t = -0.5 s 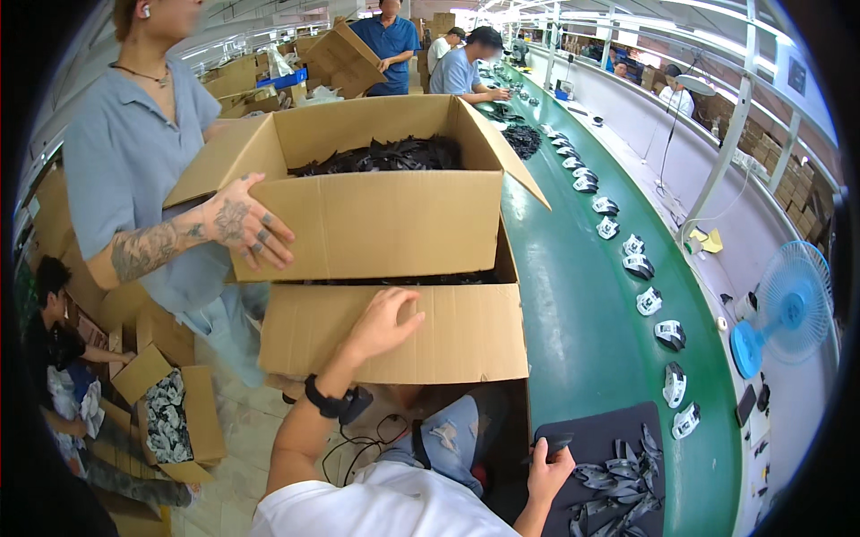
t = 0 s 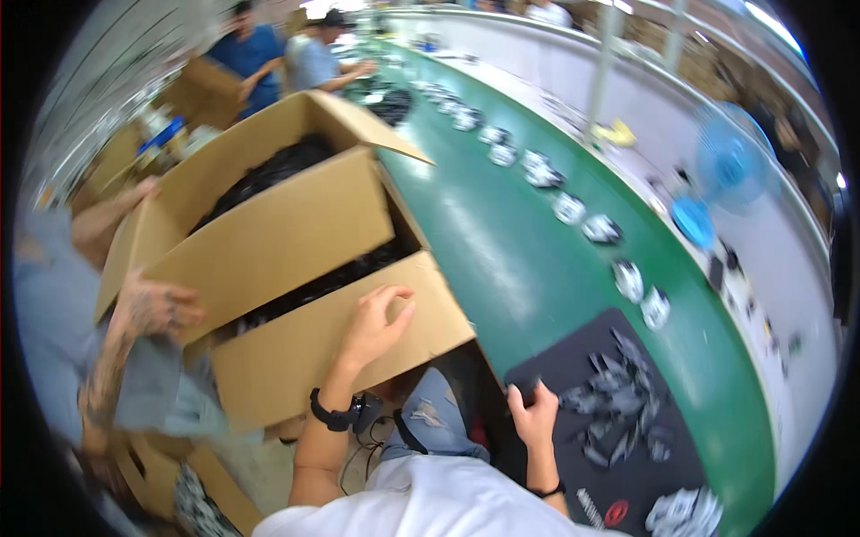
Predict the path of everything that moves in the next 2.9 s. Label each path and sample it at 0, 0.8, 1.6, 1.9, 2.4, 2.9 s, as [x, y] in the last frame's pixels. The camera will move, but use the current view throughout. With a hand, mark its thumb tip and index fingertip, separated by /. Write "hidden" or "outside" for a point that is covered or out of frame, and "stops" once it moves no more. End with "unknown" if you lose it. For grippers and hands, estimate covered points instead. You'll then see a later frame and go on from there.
white and black mouse shell: [656, 307] [647, 304] [683, 349] [697, 361] [722, 368] [720, 378]
black plastic trim piece: [527, 389] [643, 456] [689, 359] hidden hidden hidden
left hand: [411, 307]/[407, 294] [657, 295]/[638, 277] [686, 359]/[679, 344] [701, 383]/[700, 347] [723, 382]/[711, 356] [719, 393]/[716, 363]
right hand: [514, 387]/[518, 382] [632, 460]/[650, 440] [703, 358]/[695, 350] [715, 369]/[701, 359] [734, 374]/[722, 354] [726, 353]/[713, 328]

